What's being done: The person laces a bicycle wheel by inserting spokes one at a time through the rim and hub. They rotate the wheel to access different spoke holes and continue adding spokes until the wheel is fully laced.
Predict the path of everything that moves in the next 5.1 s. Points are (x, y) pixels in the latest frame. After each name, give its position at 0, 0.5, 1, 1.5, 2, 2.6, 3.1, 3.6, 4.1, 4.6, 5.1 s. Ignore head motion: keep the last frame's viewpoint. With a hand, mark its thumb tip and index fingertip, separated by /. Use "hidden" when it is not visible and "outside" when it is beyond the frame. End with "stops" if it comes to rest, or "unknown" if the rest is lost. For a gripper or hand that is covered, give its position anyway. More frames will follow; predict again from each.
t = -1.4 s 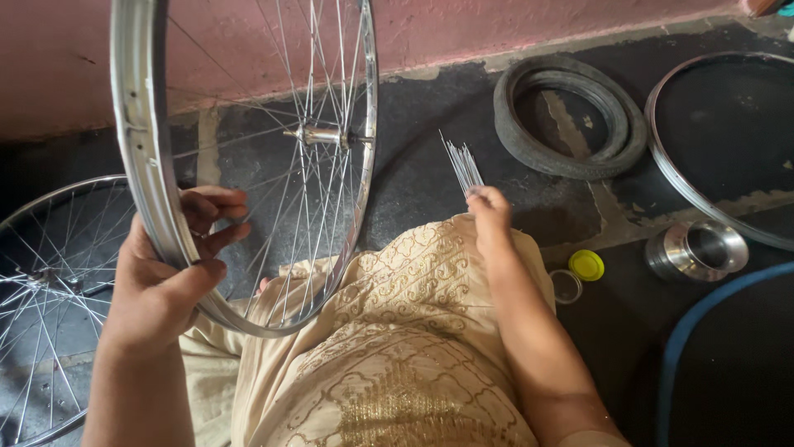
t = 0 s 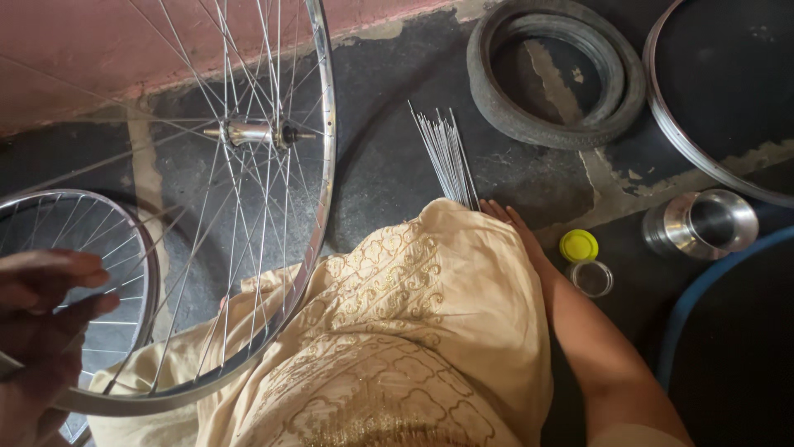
partly laced silver bicycle wheel: (223, 132) (226, 131) (192, 134) (195, 147) (217, 150) (249, 139) (252, 146) (219, 157) (196, 171) (200, 171) (202, 165)
left hand: (78, 358)/(43, 289) (76, 352)/(51, 279) (87, 340)/(72, 277) (149, 307)/(125, 234) (321, 252)/(292, 207) (303, 223)/(320, 219) (304, 242)/(319, 235) (285, 229)/(303, 220) (291, 222)/(309, 207) stops
right hand: (482, 240)/(474, 210) (497, 204)/(506, 180) (491, 216)/(495, 201) (528, 201)/(524, 192) (315, 364)/(308, 354) (322, 365)/(314, 357) (335, 377)/(329, 372) (392, 305)/(381, 301) (287, 266)/(270, 266) (277, 267)/(255, 264) (270, 265)/(252, 252)

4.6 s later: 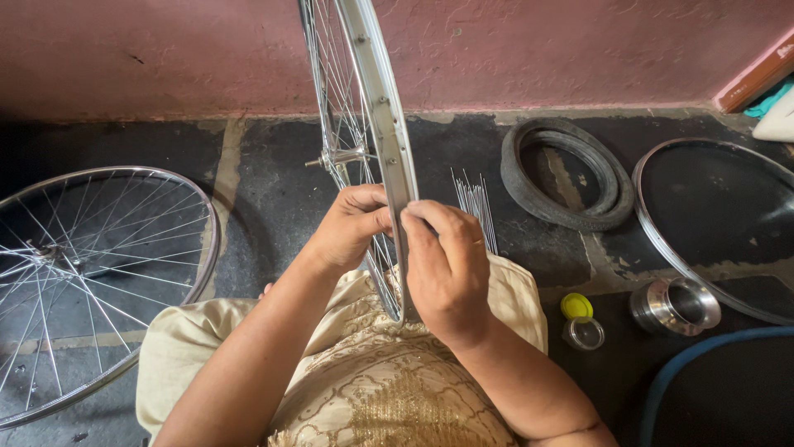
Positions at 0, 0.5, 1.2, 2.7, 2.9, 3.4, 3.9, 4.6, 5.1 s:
partly laced silver bicycle wheel: (362, 155) (363, 153) (351, 152) (352, 154) (350, 153) (349, 142) (313, 145) (310, 143) (322, 142)
left hand: (393, 213)/(405, 206) (391, 213)/(403, 206) (387, 213)/(400, 210) (381, 222)/(390, 215) (384, 213)/(396, 219) (392, 224)/(366, 167) (197, 243)/(194, 185) (211, 249)/(206, 196) (231, 247)/(224, 194)
right hand: (404, 223)/(406, 209) (397, 222)/(399, 205) (407, 254)/(396, 222) (416, 279)/(412, 254) (415, 279)/(410, 254) (411, 281)/(410, 260) (401, 221)/(404, 200) (338, 127)/(334, 88) (305, 159)/(262, 136)

